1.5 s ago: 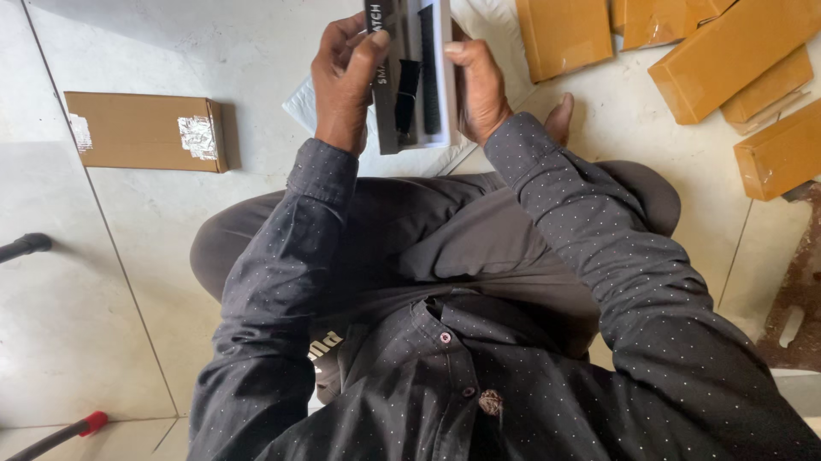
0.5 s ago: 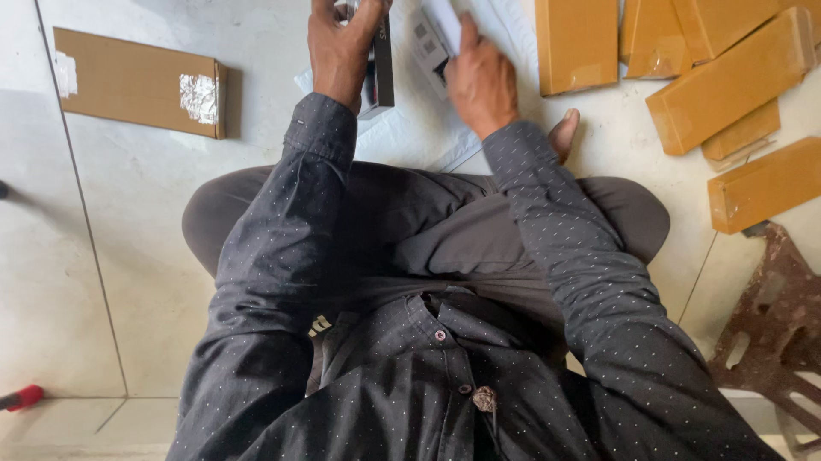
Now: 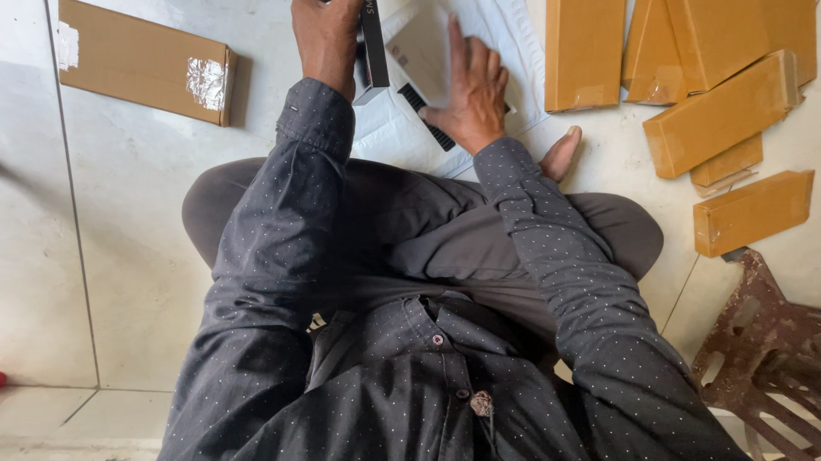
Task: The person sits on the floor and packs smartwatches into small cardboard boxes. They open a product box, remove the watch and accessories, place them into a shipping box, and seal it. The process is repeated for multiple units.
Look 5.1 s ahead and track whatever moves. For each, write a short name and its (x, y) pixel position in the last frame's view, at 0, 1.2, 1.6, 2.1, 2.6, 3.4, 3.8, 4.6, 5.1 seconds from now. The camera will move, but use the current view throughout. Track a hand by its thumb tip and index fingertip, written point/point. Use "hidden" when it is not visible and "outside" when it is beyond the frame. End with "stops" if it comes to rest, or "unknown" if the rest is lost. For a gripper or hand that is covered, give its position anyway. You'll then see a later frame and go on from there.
black smartwatch box lid: (369, 46) (309, 59) stops
white smartwatch box tray: (359, 70) (354, 34) (364, 33) (432, 65) (430, 67) (452, 61) (463, 72) (467, 95) (500, 102)
silver smartwatch body: hidden (420, 56) (455, 16) (506, 29) (479, 26) (408, 66) (354, 145) (302, 211) (371, 145)
left hand: outside outside outside/(313, 2) (415, 26)/(416, 44) (404, 14)/(406, 39) (431, 57)/(421, 39) (445, 64)/(434, 70) (457, 87)/(448, 84) (473, 113)/(467, 107)
right hand: (429, 116)/(460, 20) (412, 83)/(415, 41) (483, 9)/outside (610, 2)/(517, 3) outside (431, 113)/(411, 50) (350, 221)/(327, 155) (319, 280)/(282, 202) (362, 125)/(370, 148)

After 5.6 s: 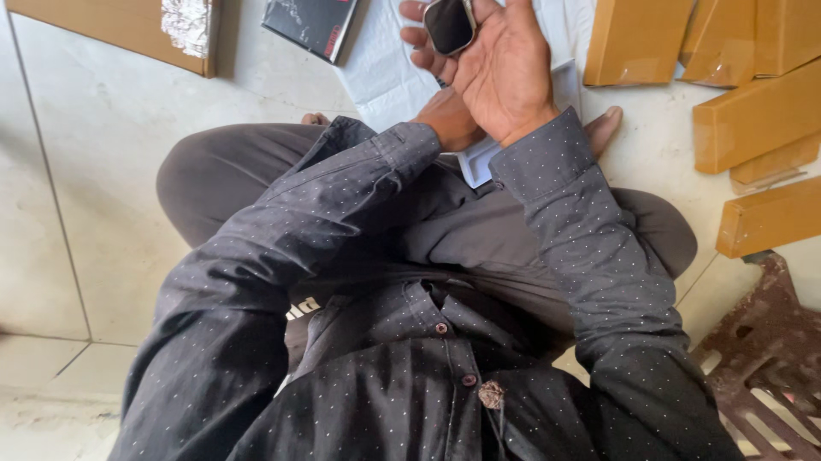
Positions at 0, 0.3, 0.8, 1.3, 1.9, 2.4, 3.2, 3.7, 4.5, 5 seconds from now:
white smartwatch box tray: (482, 159) (489, 152) (503, 126) (514, 34) (471, 38) (466, 37) (466, 30) (468, 33) (488, 40) (517, 67)
silver smartwatch body: (449, 23) hidden hidden hidden (611, 30) (621, 29) (542, 93) (539, 106) outside outside
left hand: (491, 122)/(491, 113) (489, 120)/(485, 111) (500, 101)/(494, 87) (490, 29)/(493, 7) outside outside/(435, 1) outside outside (472, 21)/(480, 1) (502, 61)/(526, 37)
right hand: outside outside outside outside outside outside (494, 85)/outside (487, 88)/(634, 7) outside outside

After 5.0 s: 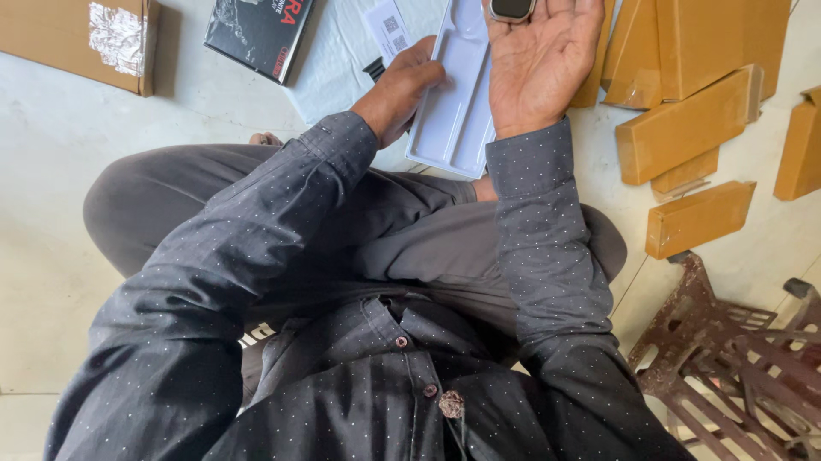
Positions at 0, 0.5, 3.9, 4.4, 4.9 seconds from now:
white smartwatch box tray: (457, 83) (449, 78) hidden hidden (414, 64)
silver smartwatch body: (512, 6) outside hidden hidden hidden
long black ribbed strap: (376, 70) (376, 70) (376, 70) (410, 81) (436, 68)
right hand: outside outside (397, 111)/(415, 98) (415, 95)/(433, 82) (454, 38)/(460, 39)

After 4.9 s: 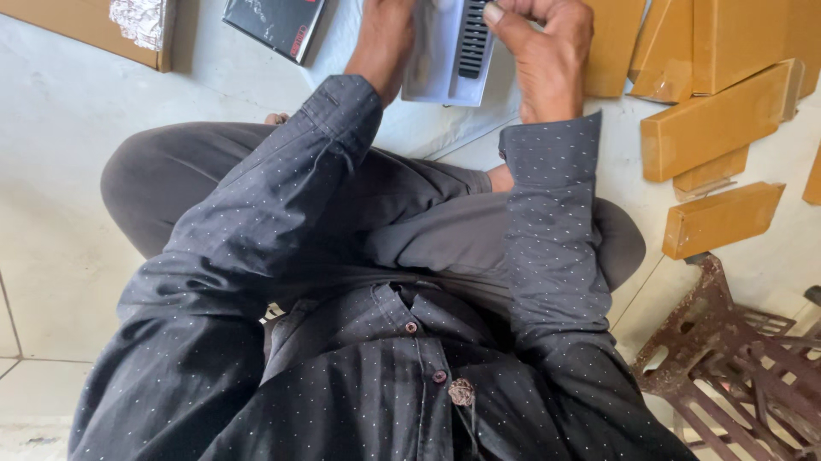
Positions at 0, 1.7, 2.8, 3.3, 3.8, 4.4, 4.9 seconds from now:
white smartwatch box tray: (446, 46) (416, 6) hidden hidden hidden (476, 46) (484, 54)
long black ribbed strap: (473, 38) outside hidden hidden hidden hidden hidden
black strap with buckle: hidden (506, 22) hidden hidden hidden (489, 96) (495, 102)
white leaflet with QR codes: hidden hidden (450, 19) (450, 20) (539, 15) (509, 39) (494, 45)
white charging cable with round puck: hidden (408, 10) hidden hidden hidden (465, 43) (466, 55)
left hand: (395, 19)/outside outside unknown
right hand: (492, 14)/(499, 15) (513, 26)/(530, 4) (453, 33)/(476, 22) (450, 47)/(473, 32) (557, 16)/(552, 17) (525, 49)/(528, 48) (510, 52)/(512, 59)

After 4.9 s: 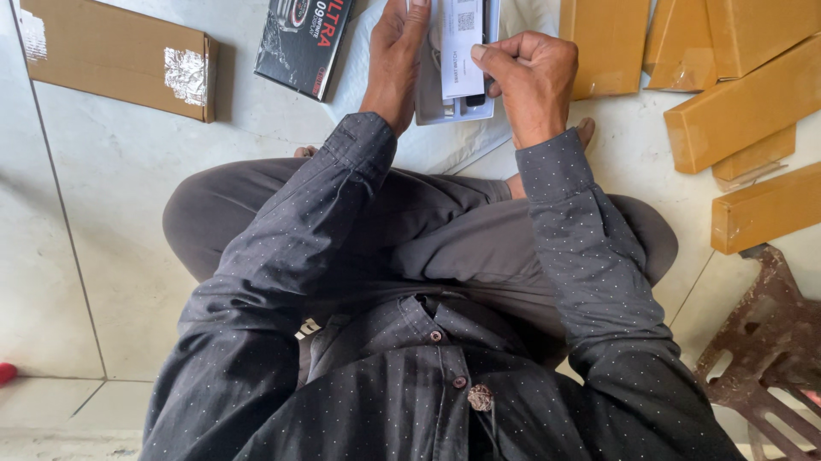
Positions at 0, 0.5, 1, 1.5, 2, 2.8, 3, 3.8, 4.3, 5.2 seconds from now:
black smartwatch box lid: (303, 42) (303, 42) (303, 42) (306, 34) (452, 60) (454, 53) (447, 54) (383, 51) (392, 55) (392, 55)
white smartwatch box tray: (454, 56) (453, 60) (460, 62) (478, 56) (495, 65) (462, 93) hidden hidden hidden hidden
black strap with buckle: (475, 99) (476, 90) (482, 97) (499, 83) (490, 102) hidden hidden hidden hidden hidden
white leaflet with QR codes: (462, 46) (448, 57) (459, 55) (483, 47) (481, 59) hidden hidden hidden hidden hidden
white charging cable with round puck: (437, 61) (446, 116) (450, 113) (465, 73) hidden hidden hidden hidden hidden hidden
brown cardboard shipping box: (603, 45) (603, 45) (603, 45) (603, 45) (603, 45) (603, 45) (603, 45) (593, 68) (504, 54) (500, 84)
left hand: (422, 4)/outside (445, 16)/(435, 13) (413, 1)/(422, 14) (341, 34)/(298, 3) (464, 11)/outside (485, 36)/outside (489, 44)/outside (426, 57)/outside (475, 1)/outside (498, 72)/(502, 46)
right hand: (478, 49)/(483, 56) (470, 33)/(496, 22) (464, 26)/(468, 24) (503, 9)/(502, 8) (485, 27)/(484, 22) (489, 48)/(475, 12) (477, 55)/(448, 40) (563, 56)/(630, 36) (456, 102)/(592, 35) (558, 18)/(548, 38)

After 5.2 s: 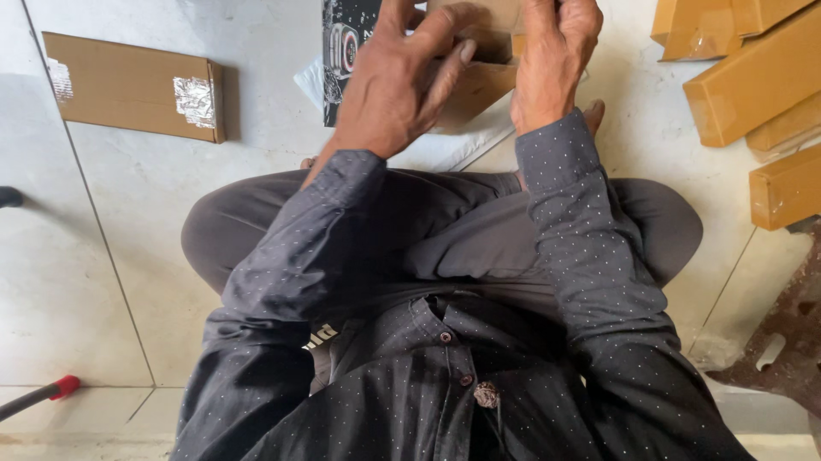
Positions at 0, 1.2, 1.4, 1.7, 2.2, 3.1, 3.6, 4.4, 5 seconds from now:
black smartwatch box lid: (349, 58) (349, 58) (349, 58) (339, 47) outside (445, 9) (370, 18) (414, 31) (435, 37)
brown cardboard shipping box: (477, 64) (382, 53) (214, 42) (240, 26) (320, 37) (423, 84) (402, 73) (446, 91) (432, 94)
left hand: (464, 51)/(464, 24) outside outside/(111, 1) outside outside/(251, 5) outside outside outside (401, 15)/outside
right hand: outside/(527, 8) (486, 6)/(484, 12) (382, 35)/outside (337, 44)/outside outside (520, 0)/outside (409, 51)/(427, 5) outside (478, 13)/(457, 6)

